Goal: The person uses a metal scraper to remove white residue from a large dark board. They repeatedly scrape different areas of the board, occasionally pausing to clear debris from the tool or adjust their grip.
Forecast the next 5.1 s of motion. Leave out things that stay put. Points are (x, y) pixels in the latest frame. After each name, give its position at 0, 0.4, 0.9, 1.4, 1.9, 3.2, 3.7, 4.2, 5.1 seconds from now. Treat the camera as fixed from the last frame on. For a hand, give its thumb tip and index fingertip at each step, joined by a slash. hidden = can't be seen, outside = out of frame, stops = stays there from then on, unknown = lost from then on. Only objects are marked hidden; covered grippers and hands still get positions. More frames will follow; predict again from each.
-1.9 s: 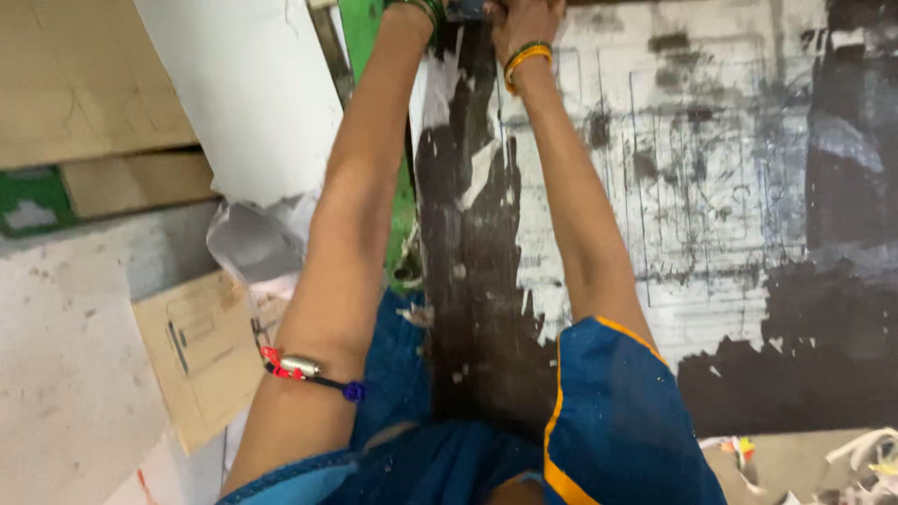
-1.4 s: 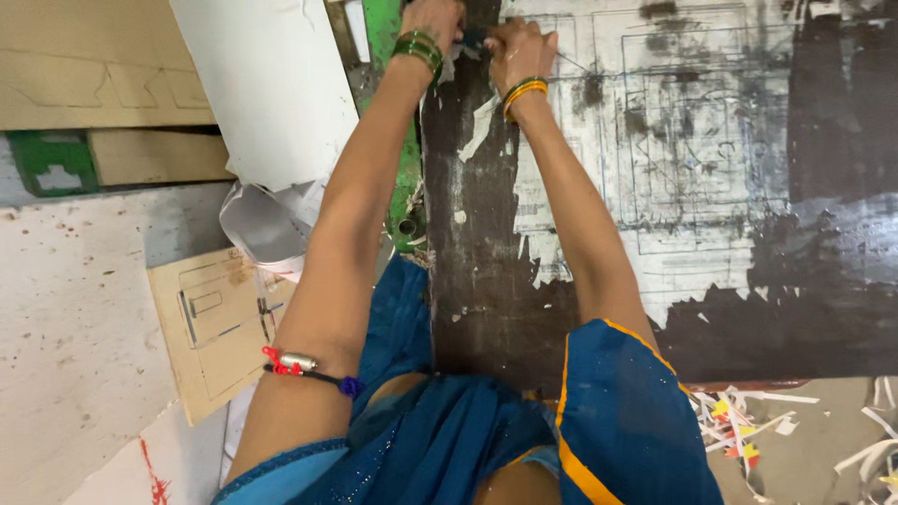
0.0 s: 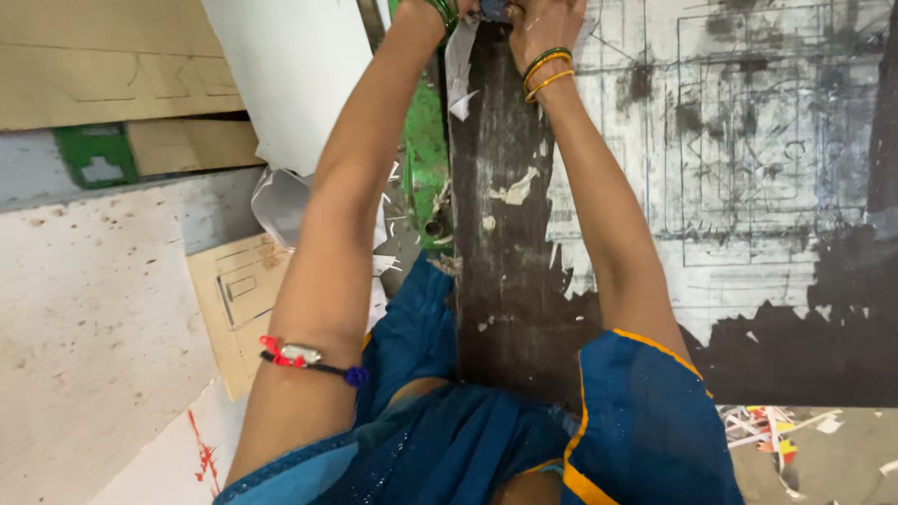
flat blue metal scraper blade: (492, 10) (481, 31) (495, 142) outside (498, 149) (521, 49) hidden hidden (550, 88)
clump of white paper scrapings: hidden hidden hidden hidden (464, 173) (464, 173) (464, 173) (464, 173) (542, 127)
left hand: (454, 25)/(453, 16) (460, 26)/(459, 22) (468, 121)/(464, 112) (417, 72)/(396, 33) (405, 81)/(395, 46) (410, 78)/(402, 45) (420, 83)/(411, 52) (425, 87)/(417, 59) (423, 209)/(408, 179)
right hand: (512, 12)/(511, 8) (501, 38)/(501, 39) (510, 137)/(511, 139) (585, 3)/(609, 1) (536, 134)/(518, 128) (554, 59)/(545, 47) unknown

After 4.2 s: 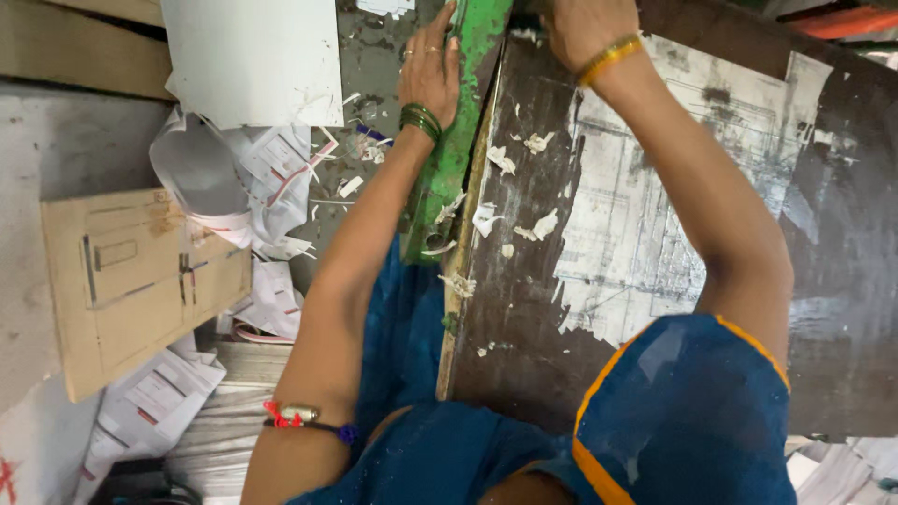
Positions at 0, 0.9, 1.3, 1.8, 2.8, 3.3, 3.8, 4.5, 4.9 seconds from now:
flat blue metal scraper blade: hidden (567, 85) (517, 197) (524, 204) (743, 466) outside (736, 440) (736, 396) (736, 367)
clump of white paper scrapings: (501, 160) (559, 124) (529, 227) (528, 243) hidden hidden hidden hidden hidden
left hand: (453, 43)/(449, 8) (396, 174)/(387, 138) (321, 301)/(298, 273) (339, 305)/(330, 276) (283, 270)/(289, 247) (358, 252)/(366, 237) (416, 216)/(418, 189) (507, 343)/(524, 322) (500, 338)/(520, 327)

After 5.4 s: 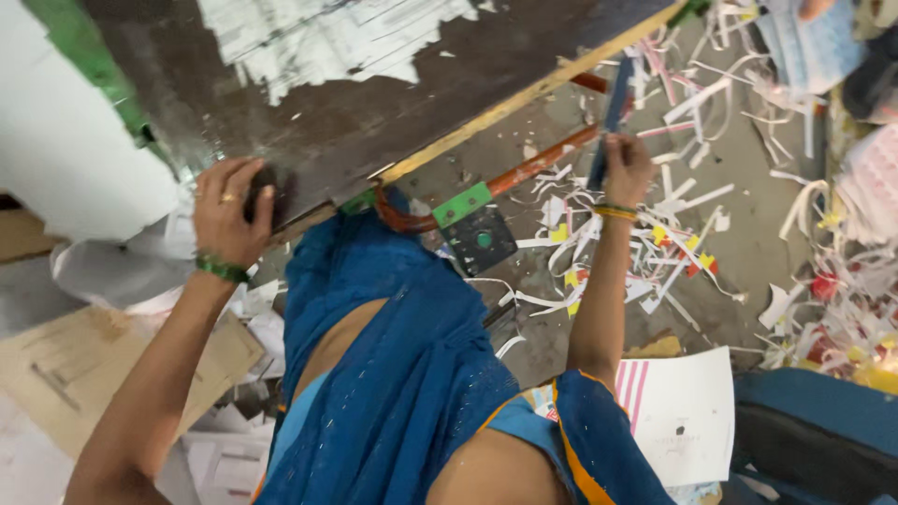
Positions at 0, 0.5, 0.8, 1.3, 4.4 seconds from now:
flat blue metal scraper blade: (612, 123) (368, 133) (379, 136) (345, 94) hidden
left hand: (268, 183)/(259, 156) (349, 135)/(351, 110) (348, 155)/(354, 143) (323, 115)/(321, 102) unknown
right hand: (604, 132)/(604, 135) (383, 130)/(379, 120) (389, 134)/(387, 124) (359, 103)/(359, 99) unknown

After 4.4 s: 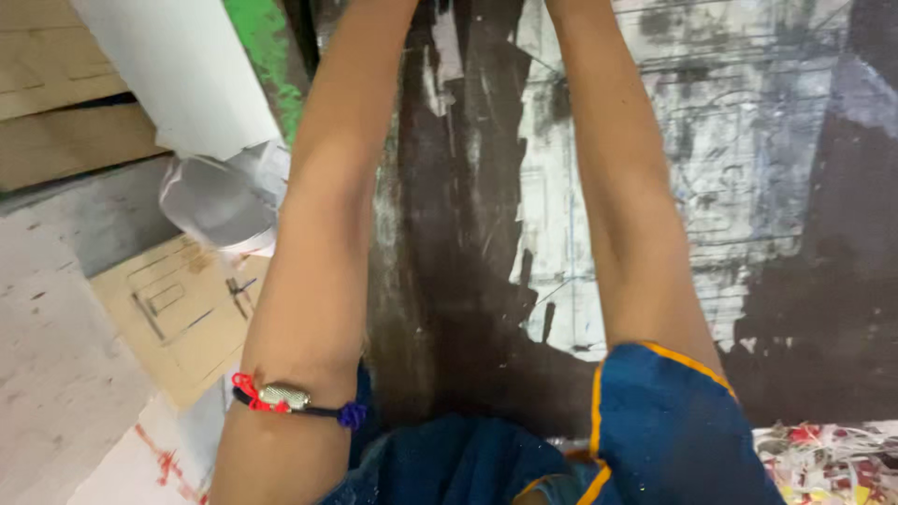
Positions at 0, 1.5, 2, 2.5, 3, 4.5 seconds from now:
flat blue metal scraper blade: hidden hidden (763, 273) (893, 274) (613, 217) outside

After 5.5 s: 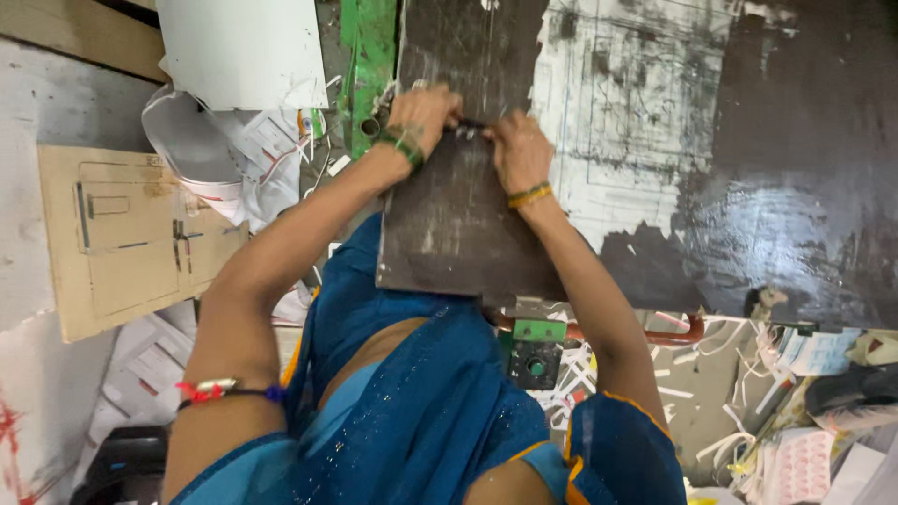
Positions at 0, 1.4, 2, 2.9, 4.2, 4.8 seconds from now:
flat blue metal scraper blade: (473, 125) hidden (510, 24) (492, 242) (489, 156) (484, 137)
left hand: (452, 114)/(452, 113) outside outside (472, 221)/(476, 219) (465, 161)/(464, 155) (463, 134)/(462, 127)
right hand: (491, 130)/(495, 130) outside (521, 25)/(526, 23) (515, 245)/(521, 244) (513, 172)/(509, 172) (513, 143)/(512, 142)

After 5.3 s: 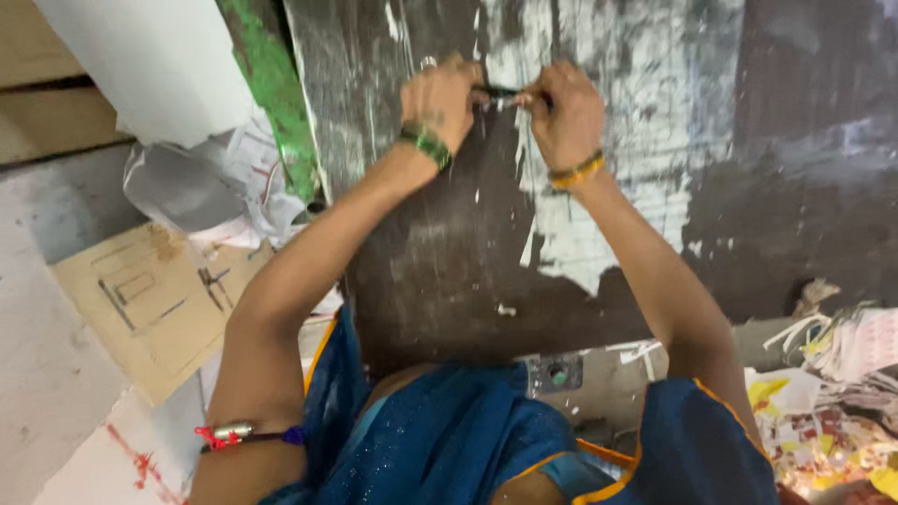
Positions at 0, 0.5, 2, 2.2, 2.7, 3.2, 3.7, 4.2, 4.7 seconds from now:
flat blue metal scraper blade: (500, 93) outside hidden (785, 149) (695, 236) (737, 162) (622, 238) (565, 177) (582, 92)
left hand: (471, 98)/(472, 95) outside (505, 199)/(515, 159) (505, 197)/(511, 166) (502, 195)/(504, 176) (505, 189)/(509, 181) (546, 228)/(562, 197) (524, 154)/(540, 149) (543, 96)/(553, 92)
right hand: (532, 101)/(537, 103) outside (811, 154)/(840, 152) (774, 159)/(801, 150) (677, 256)/(703, 249) (715, 204)/(732, 189) (627, 257)/(631, 244) (596, 200)/(588, 188) (617, 119)/(608, 105)

